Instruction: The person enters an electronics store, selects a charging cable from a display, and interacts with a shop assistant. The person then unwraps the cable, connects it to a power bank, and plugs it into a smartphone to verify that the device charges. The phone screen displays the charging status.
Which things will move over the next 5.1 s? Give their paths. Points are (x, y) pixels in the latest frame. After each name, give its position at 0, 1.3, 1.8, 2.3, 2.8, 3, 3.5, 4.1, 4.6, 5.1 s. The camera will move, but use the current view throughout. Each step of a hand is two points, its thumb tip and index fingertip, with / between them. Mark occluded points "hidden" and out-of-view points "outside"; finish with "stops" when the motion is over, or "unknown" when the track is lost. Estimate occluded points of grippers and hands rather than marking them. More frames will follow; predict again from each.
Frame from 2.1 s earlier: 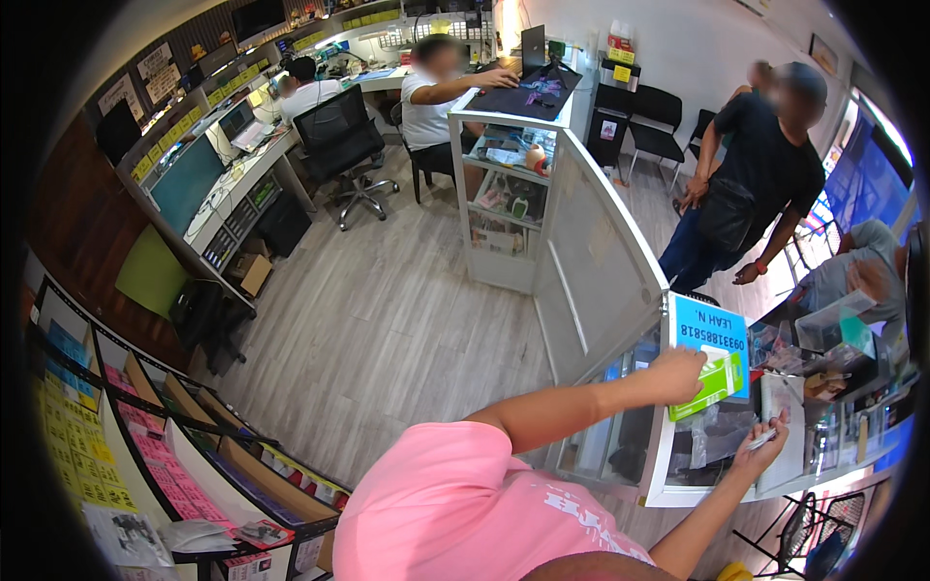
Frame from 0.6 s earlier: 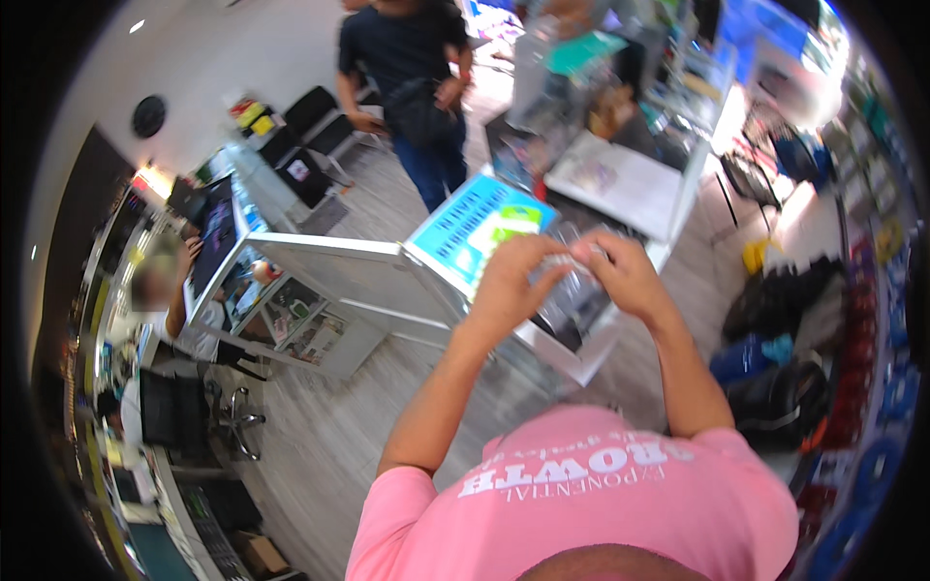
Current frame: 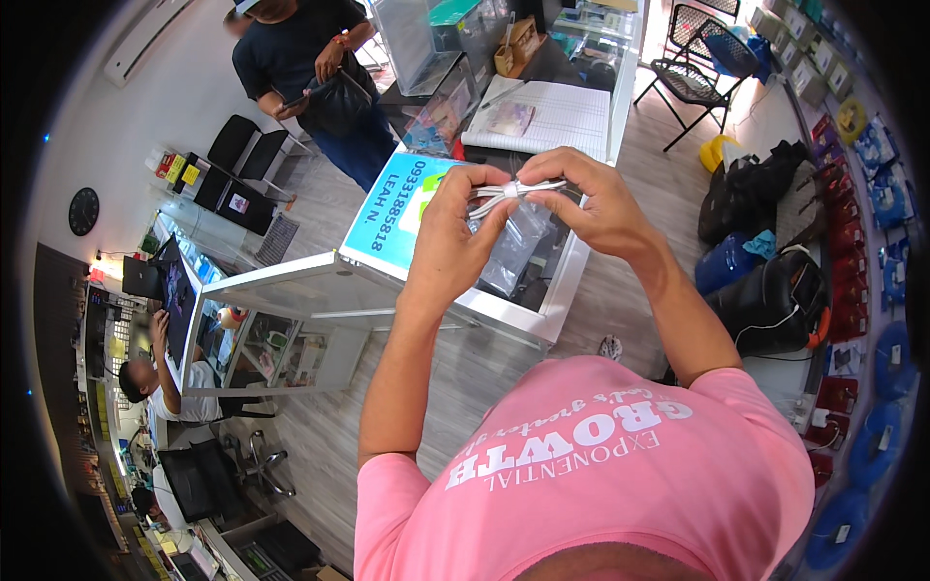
white charging cable: (514, 190) (689, 182) (800, 232) (793, 195) (820, 191) (804, 201) (770, 336) (726, 385) (747, 220) (643, 256)
left hand: (514, 203)/(504, 185) (683, 191)/(683, 125) (808, 196)/(803, 206) (786, 90)/(796, 103) (818, 195)/(826, 187) (819, 182)/(820, 188) (752, 100)/(757, 107) (745, 148)/(744, 153) (731, 159)/(733, 159) (534, 198)/(587, 186)
right hand: (538, 199)/(528, 180) (707, 198)/(710, 171) (816, 251)/(828, 231) (791, 268)/(785, 262) (816, 186)/(808, 187) (825, 193)/(814, 186) (806, 395)/(805, 382) (765, 445)/(759, 435) (791, 255)/(777, 254) (670, 103)/(635, 122)

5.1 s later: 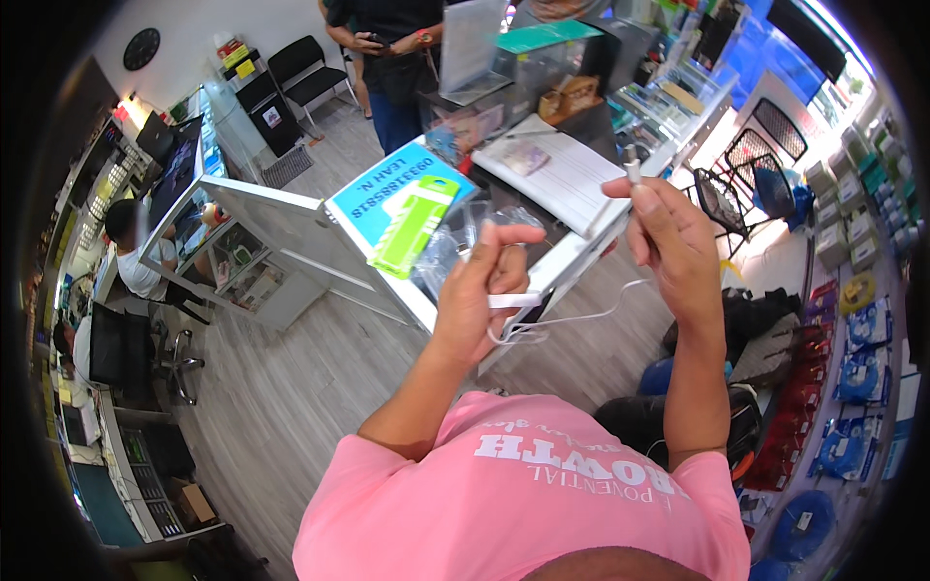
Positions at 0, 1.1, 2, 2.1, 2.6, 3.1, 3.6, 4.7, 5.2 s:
white charging cable: (559, 320) (631, 476) (626, 536) (627, 537) (671, 498) (679, 450) (699, 463) hidden (546, 376)
small white charger with cord: (697, 531) (697, 531) (682, 516) (683, 516) (728, 468) (740, 442) stops
left hand: (487, 230)/(541, 239) (665, 421)/(655, 429) (683, 519)/(673, 503) (684, 519)/(673, 503) (725, 460)/(708, 466) (739, 446)/(724, 453) (740, 391)/(729, 412) (539, 415)/(542, 416) (531, 401)/(555, 401)
right hand: (644, 193)/(607, 200) (652, 508)/(642, 498) (629, 566)/(621, 556) (630, 565)/(623, 555) (688, 526)/(676, 521) (734, 447)/(725, 447) (703, 515)/(693, 504) (606, 485)/(598, 491) (546, 407)/(530, 425)

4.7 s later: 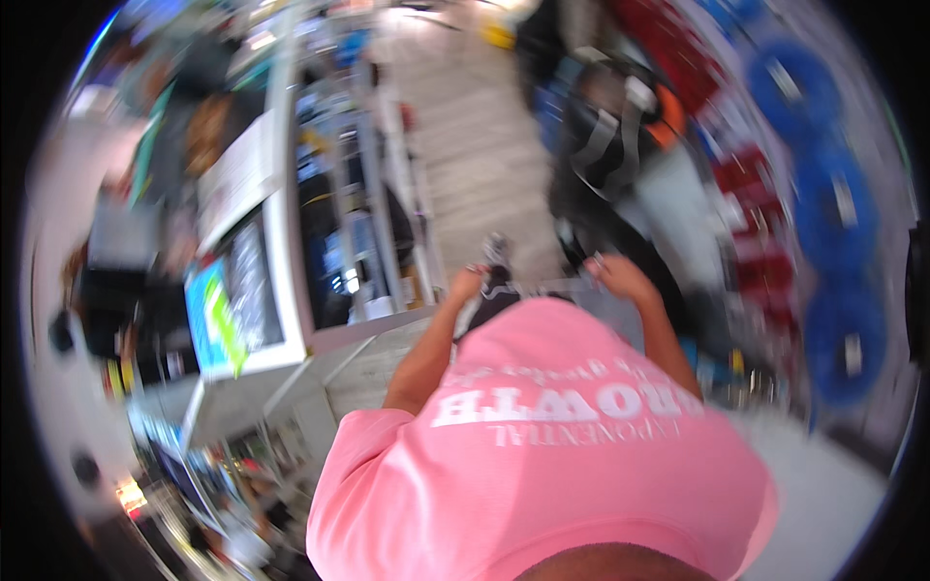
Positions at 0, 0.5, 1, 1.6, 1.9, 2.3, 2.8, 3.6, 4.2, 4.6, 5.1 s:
white charging cable: hidden (347, 284) (277, 447) (241, 439) (254, 425) (252, 438) (214, 405) (211, 383) (180, 342) (259, 341) (414, 290)
white USB power adapter: hidden hidden hidden (91, 431) (91, 431) (104, 415) (103, 426) (105, 447) (162, 339) (291, 301) (501, 250)
left hand: (486, 274)/(492, 271) (348, 315)/(379, 288) (234, 443)/(249, 424) (226, 430)/(235, 412) (228, 426)/(235, 408) (236, 432)/(244, 416) (177, 392)/(183, 374) (164, 358)/(173, 340) (179, 355)/(197, 341) (259, 355)/(278, 352) (416, 311)/(423, 298)
right hand: (589, 264)/(593, 273) (372, 302)/(398, 320) (194, 382)/(189, 362) (129, 314)/(134, 288) (138, 303)/(144, 294) (129, 300)/(139, 274) (138, 286)/(139, 259) (142, 296)/(140, 275) (179, 322)/(180, 283) (261, 347)/(264, 296) (498, 254)/(474, 254)

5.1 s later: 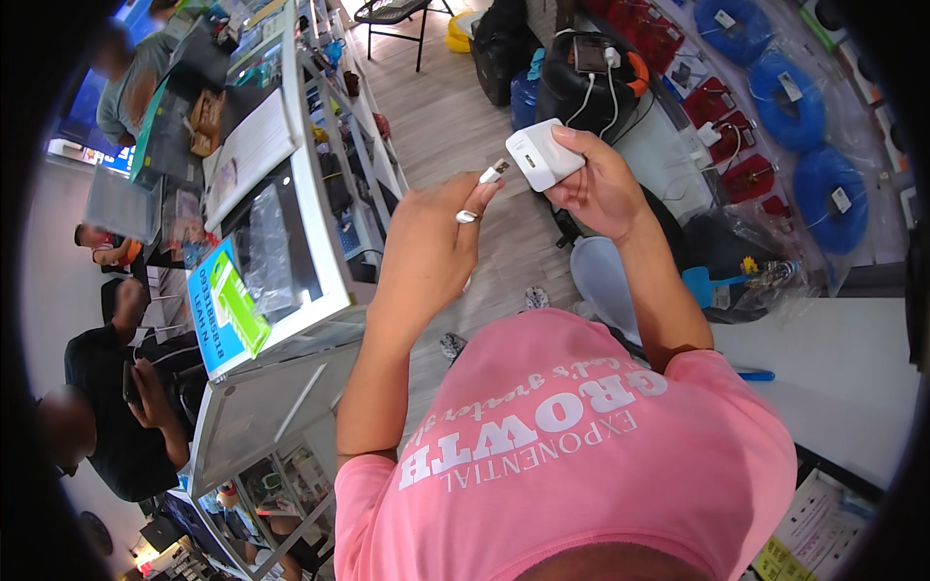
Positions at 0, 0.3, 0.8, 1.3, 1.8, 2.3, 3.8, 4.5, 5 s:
white charging cable: (488, 177) (580, 146) (581, 125) (579, 107) (592, 91) (597, 110) (549, 118) (527, 115) hidden
white USB power adapter: (545, 153) (625, 130) (630, 89) (609, 75) (620, 50) (624, 61) (681, 139) (682, 139) hidden
left hand: (498, 190)/(493, 192) (568, 159)/(569, 144) (573, 106)/(585, 89) (568, 84)/(577, 73) (580, 68)/(594, 60) (582, 107)/(600, 109) (367, 48)/(386, 52) (413, 59)/(427, 70) (485, 53)/(488, 53)
right hand: (559, 130)/(529, 149) (620, 115)/(604, 130) (634, 90)/(616, 102) (624, 87)/(610, 98) (628, 71)/(615, 78) (628, 90)/(614, 86) (683, 155)/(676, 157) (683, 160)/(675, 161) (498, 97)/(488, 102)

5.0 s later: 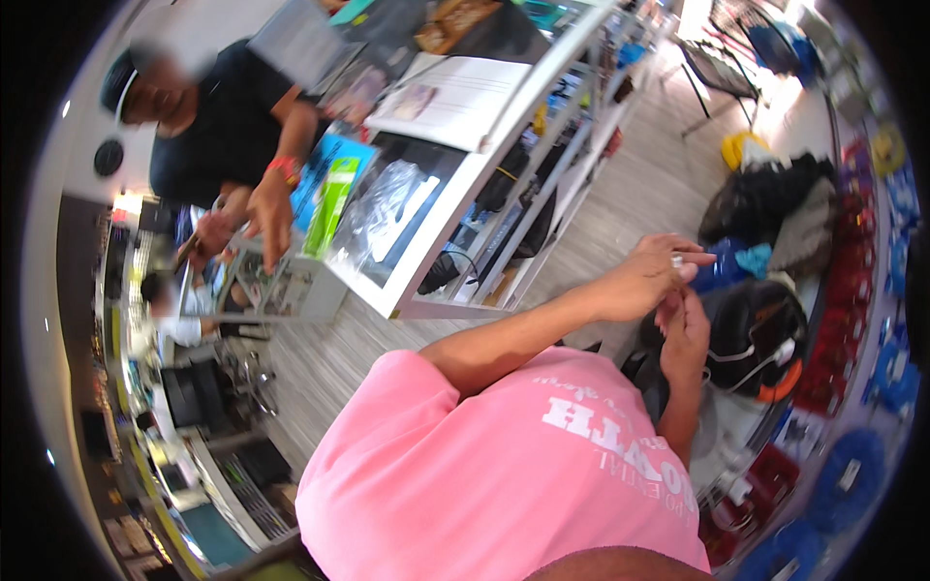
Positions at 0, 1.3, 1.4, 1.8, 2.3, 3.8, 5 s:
white charging cable: hidden (528, 275) (531, 277) (612, 392) (641, 405) (577, 438) (651, 408)
black smartphone: (189, 250) (233, 301) (237, 298) (224, 312) (524, 276) (589, 324) (755, 406)
left hand: (692, 276)/(703, 264) (277, 293)/(231, 303) (266, 300)/(232, 302) (182, 364)/(192, 313) (468, 198)/(544, 187) (567, 215)/(665, 234) (512, 282)/(531, 282)
right hand: (664, 298)/(660, 284) (519, 287)/(516, 285) (522, 290)/(519, 287) (538, 297)/(526, 284) (563, 366)/(553, 371) (644, 378)/(579, 343) (778, 449)/(769, 357)

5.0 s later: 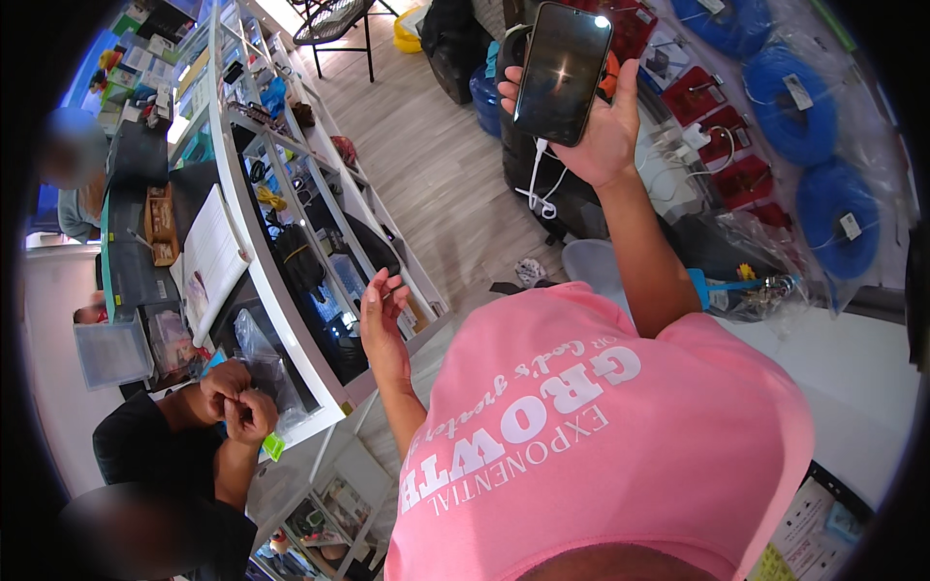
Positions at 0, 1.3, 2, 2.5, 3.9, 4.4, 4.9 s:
white charging cable: (541, 196) (533, 208) (535, 205) (533, 203) (527, 210) (528, 213) hidden
black smartphone: (561, 74) (569, 93) (565, 99) (562, 101) (550, 110) (548, 115) hidden
left hand: (370, 291)/(386, 274) (408, 284)/(421, 269) stops
right hand: (640, 66)/(530, 55) (636, 72)/(538, 59) (628, 74)/(533, 66) (623, 74)/(530, 68) (610, 80)/(516, 79) (605, 83)/(515, 85) unknown

